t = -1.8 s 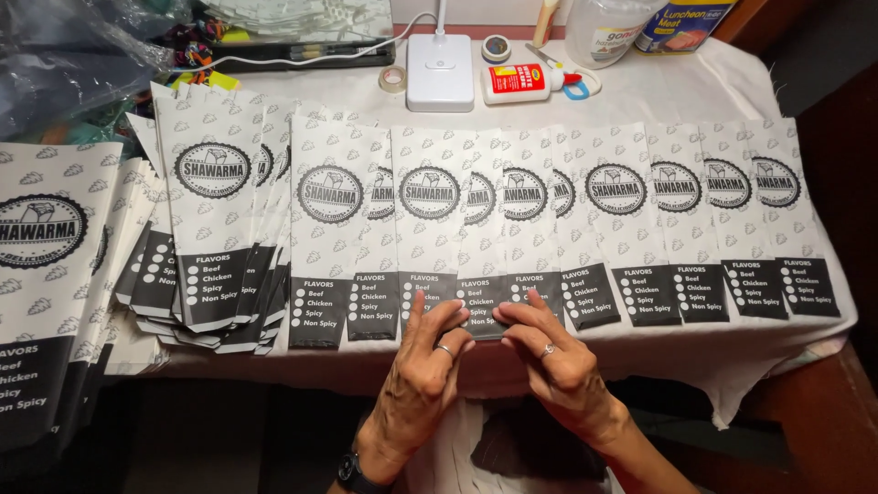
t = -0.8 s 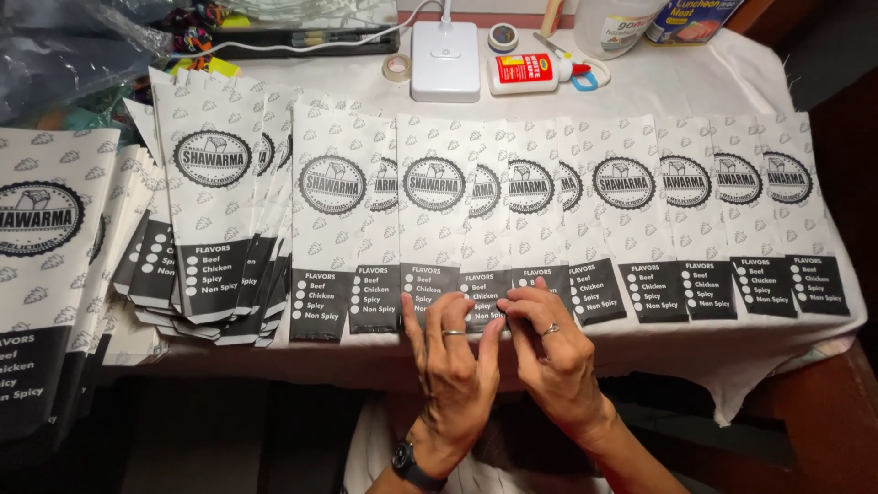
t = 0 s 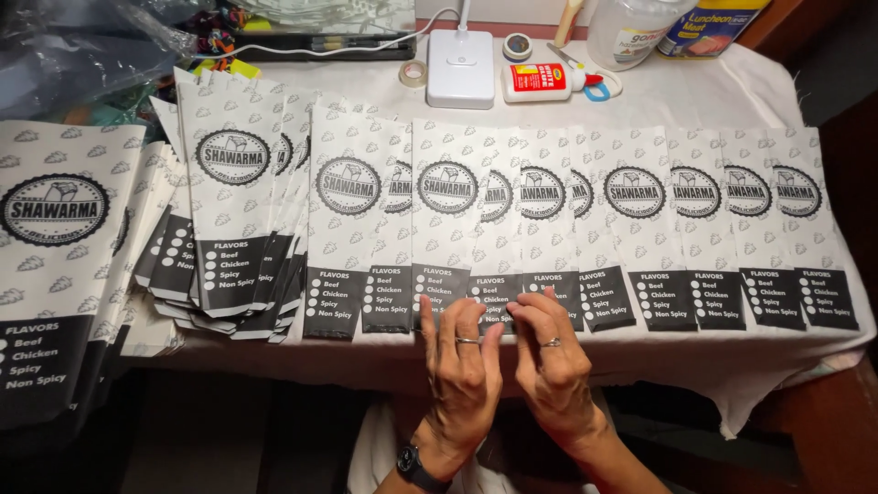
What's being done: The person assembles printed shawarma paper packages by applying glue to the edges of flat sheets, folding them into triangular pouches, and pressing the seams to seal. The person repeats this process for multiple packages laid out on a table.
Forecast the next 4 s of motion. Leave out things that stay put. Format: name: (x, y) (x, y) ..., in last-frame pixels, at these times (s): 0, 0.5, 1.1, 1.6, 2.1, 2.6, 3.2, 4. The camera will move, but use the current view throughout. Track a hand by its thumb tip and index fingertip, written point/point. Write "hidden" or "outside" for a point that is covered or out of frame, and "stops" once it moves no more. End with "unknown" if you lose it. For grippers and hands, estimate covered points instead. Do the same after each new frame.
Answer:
left hand: (493, 318)/(482, 308) (432, 343)/(431, 327) (430, 344)/(431, 335) (422, 347)/(428, 337) (413, 342)/(430, 334) (427, 329)/(429, 330) (417, 325)/(420, 306) (415, 319)/(418, 304)
right hand: (522, 322)/(512, 309) (488, 351)/(476, 318) (473, 351)/(470, 341) (478, 350)/(468, 341) (476, 345)/(470, 336) (472, 330)/(465, 331) (458, 321)/(461, 310) (459, 323)/(460, 309)

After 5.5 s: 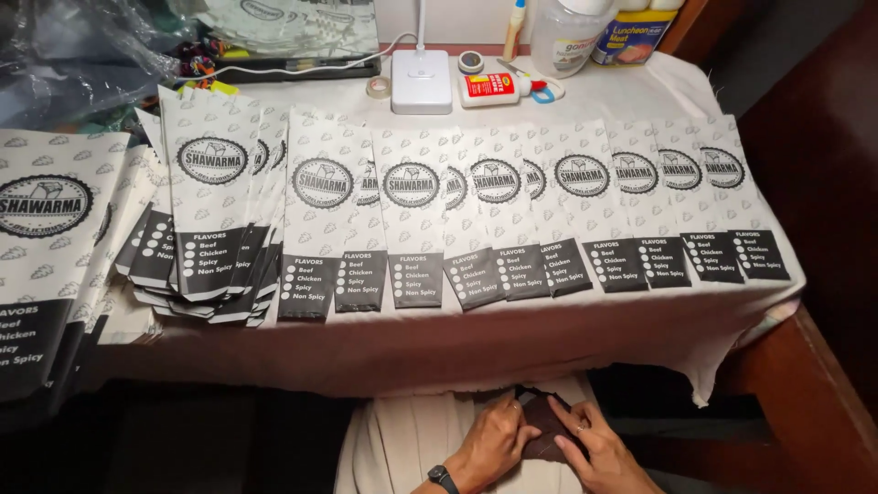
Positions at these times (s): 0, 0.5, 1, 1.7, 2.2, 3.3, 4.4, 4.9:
left hand: (538, 426)/(515, 426) (545, 411)/(522, 415) (575, 280)/(565, 275) (555, 287)/(560, 272) (553, 286)/(567, 278) (379, 349)/(384, 338) (345, 314)/(346, 292) (341, 317)/(348, 309)
right hand: (558, 441)/(550, 399) (562, 443)/(578, 444) (594, 284)/(594, 269) (592, 277)/(576, 270) (601, 285)/(580, 267) (474, 352)/(458, 336) (383, 318)/(377, 304) (392, 314)/(384, 308)

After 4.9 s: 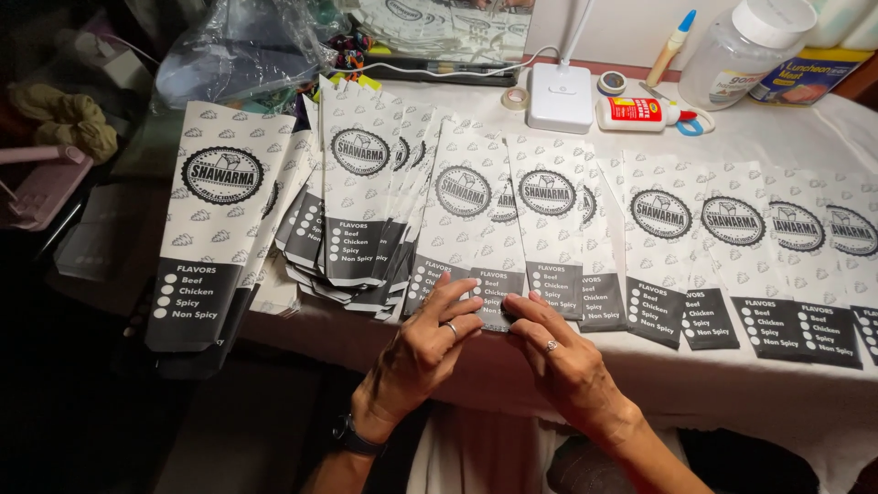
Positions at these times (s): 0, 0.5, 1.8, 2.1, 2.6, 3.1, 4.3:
left hand: (474, 329)/(482, 322) (476, 314)/(471, 322) (469, 304)/(477, 298) (489, 301)/(477, 292) (468, 307)/(482, 299) (407, 314)/(417, 295) (414, 316)/(418, 311)
right hand: (520, 335)/(514, 327) (518, 323)/(517, 327) (498, 304)/(509, 297) (511, 307)/(507, 301) (515, 311)/(508, 306) (457, 324)/(454, 307) (458, 316)/(456, 323)

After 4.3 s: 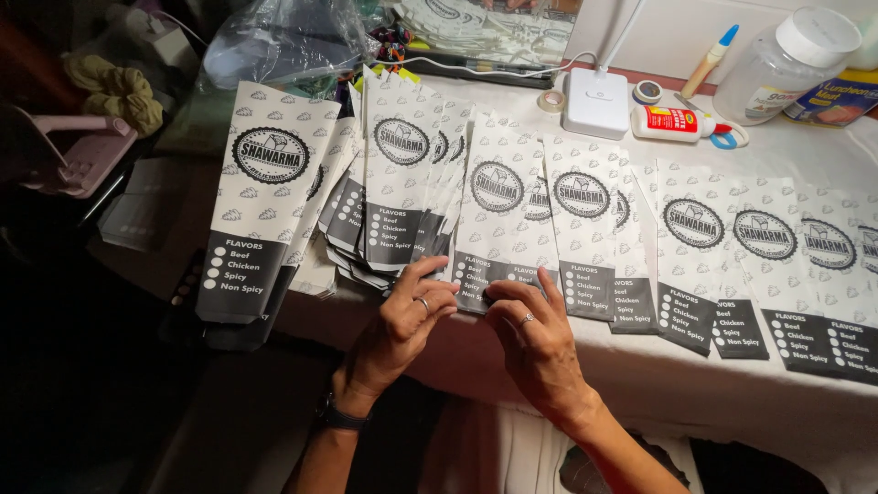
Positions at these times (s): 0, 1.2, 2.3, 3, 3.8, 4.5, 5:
dark brown cloth: (610, 469) (610, 469) (610, 469) (610, 469) (631, 488) outside (624, 486)
left hand: (451, 307)/(455, 303) (456, 288)/(446, 282) (450, 283)/(454, 276) (575, 416)/(583, 405) (642, 492)/(614, 483) (704, 478)/(689, 475) outside
right hand: (495, 311)/(494, 317) (485, 302)/(495, 303) (487, 299)/(496, 288) (674, 431)/(676, 408) outside (814, 468)/(812, 469) outside

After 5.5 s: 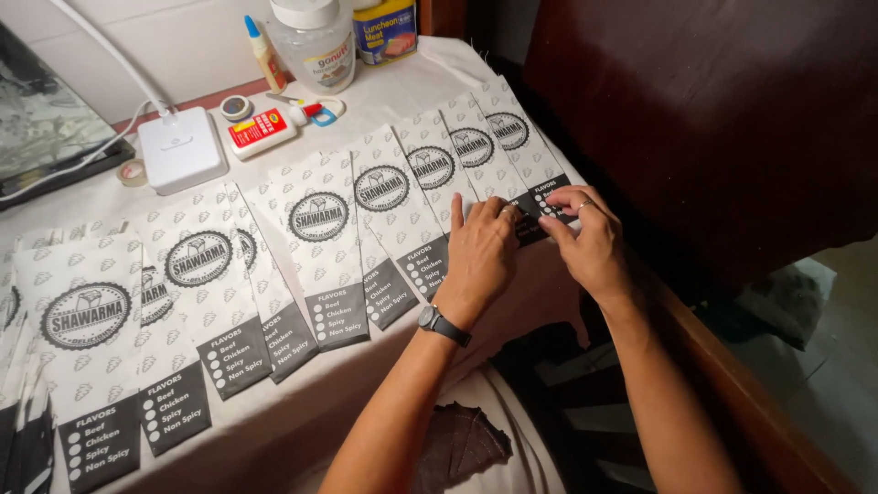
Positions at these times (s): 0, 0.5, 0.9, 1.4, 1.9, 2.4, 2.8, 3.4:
printed shawarma paper pouch: (91, 357) (91, 357) (91, 357) (91, 357) (91, 357) (91, 357) (84, 363) (119, 337)
printed shawarma paper pouch: (160, 332) (160, 332) (160, 332) (160, 332) (160, 332) (160, 332) (160, 332) (172, 316)
printed shawarma paper pouch: (495, 177) (492, 174) (494, 170) (494, 176) (494, 176) (494, 176) (490, 177) (474, 178)
printed shawarma paper pouch: (532, 159) (531, 159) (529, 154) (538, 158) (503, 171) (503, 171) (506, 171) (486, 174)
left hand: (509, 243)/(513, 223) (545, 212)/(543, 207) (557, 214)/(548, 198) (371, 289)/(358, 268) (347, 339)/(333, 332) (341, 340)/(334, 331) (144, 377)/(93, 356) (186, 330)/(112, 321)
right hand: (538, 219)/(546, 204) (580, 200)/(578, 191) (577, 201)/(573, 191) (551, 184)/(564, 157) (339, 339)/(331, 318) (370, 328)/(346, 309) (494, 186)/(526, 148) (445, 187)/(487, 145)

